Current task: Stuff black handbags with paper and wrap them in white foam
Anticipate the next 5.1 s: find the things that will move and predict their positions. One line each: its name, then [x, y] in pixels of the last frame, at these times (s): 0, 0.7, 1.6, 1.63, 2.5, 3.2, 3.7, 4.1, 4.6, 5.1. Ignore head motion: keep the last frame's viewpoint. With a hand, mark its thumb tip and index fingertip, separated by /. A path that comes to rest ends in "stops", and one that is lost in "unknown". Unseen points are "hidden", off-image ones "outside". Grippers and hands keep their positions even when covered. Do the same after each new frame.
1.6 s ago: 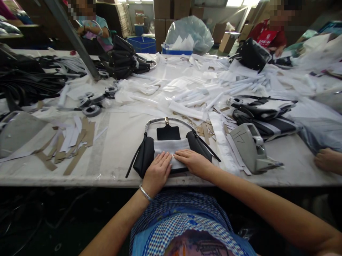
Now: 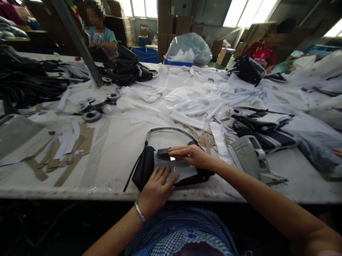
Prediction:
right hand: [178, 156]/[169, 154] [182, 167]/[171, 168] [185, 166]/[172, 165] [184, 166]/[172, 166] [175, 170]/[175, 171] [190, 182]/[179, 169] [177, 167]/[174, 169] [176, 162]/[176, 162] [191, 123]/[190, 119] [199, 127]/[195, 122]

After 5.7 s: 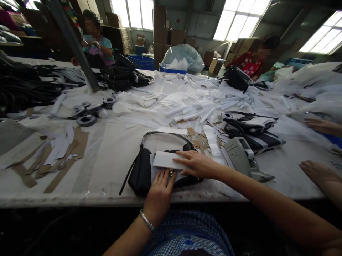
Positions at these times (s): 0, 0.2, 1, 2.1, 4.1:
white rectangular foam pad: [171, 161] [163, 164] [171, 173] hidden [176, 171]
right hand: [182, 172]/[173, 159] [179, 172]/[168, 163] [177, 179]/[167, 173] [205, 114]/[211, 112] unknown

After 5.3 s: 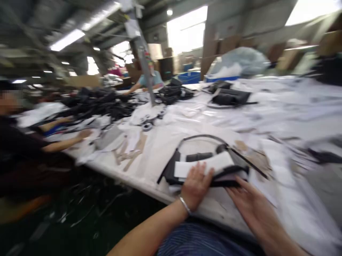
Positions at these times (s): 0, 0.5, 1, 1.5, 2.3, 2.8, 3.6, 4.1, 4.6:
black handbag: [203, 169] [197, 159] [196, 160] [196, 158] [196, 166] [195, 173] [194, 164] stops
white rectangular foam pad: [203, 167] [189, 157] [190, 157] [188, 156] [197, 166] [198, 174] [197, 165] [199, 167] [196, 168]
thin translucent foam strip: hidden hidden [294, 194] [238, 220] [210, 209] [212, 186] [213, 161] [214, 168] [214, 170]
left hand: [206, 182]/[213, 170] [200, 170]/[202, 155] [201, 168]/[202, 152] [199, 167]/[201, 152] [202, 177]/[214, 170] [199, 186]/[213, 181] [200, 176]/[210, 169] [205, 181]/[217, 173] [204, 180]/[217, 174]
right hand: [233, 176]/[227, 169] [299, 204]/[287, 190] [297, 185]/[289, 183] [229, 200]/[235, 183] [222, 160]/[217, 156] unknown

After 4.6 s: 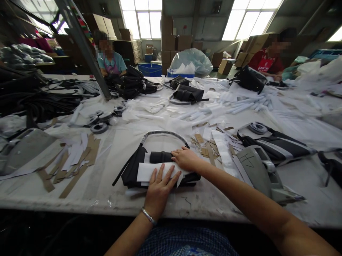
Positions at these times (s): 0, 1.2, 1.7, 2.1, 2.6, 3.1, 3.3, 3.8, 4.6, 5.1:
white rectangular foam pad: [161, 172] hidden hidden [169, 173] stops

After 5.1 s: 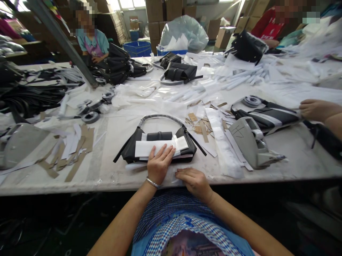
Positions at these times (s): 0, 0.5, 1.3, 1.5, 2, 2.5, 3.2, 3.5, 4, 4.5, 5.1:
piece of clear tape: hidden hidden hidden hidden hidden [262, 140] [294, 168] [298, 173] [293, 178] [246, 169] [174, 148]
right hand: [183, 176]/[175, 178] [183, 165]/[174, 166] [176, 147]/[178, 148] [177, 145]/[178, 146] [265, 137]/[265, 140] [265, 135]/[264, 140] [301, 167]/[300, 168] [310, 173]/[306, 175] [296, 175]/[292, 174] [252, 173]/[248, 167] [176, 149]/[178, 146]

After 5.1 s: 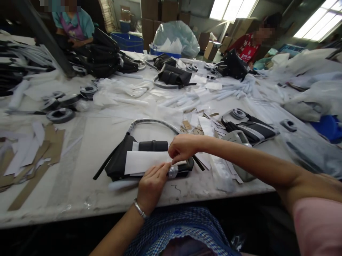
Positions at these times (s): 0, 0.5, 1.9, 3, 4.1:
black handbag: [150, 160] [149, 160] [151, 161] [153, 159] [150, 148]
white rectangular foam pad: [153, 163] [154, 162] [154, 163] [155, 158] [147, 144]
thin translucent foam strip: [173, 168] [173, 167] [172, 164] [173, 157] [163, 136]
left hand: [167, 173]/[170, 164] [165, 172]/[171, 161] [166, 174]/[174, 168] [138, 175]/[153, 163] [141, 170]/[135, 157]
right hand: [173, 163]/[175, 160] [172, 162]/[171, 158] [169, 153]/[166, 139] [180, 169]/[168, 162] [152, 170]/[153, 151]

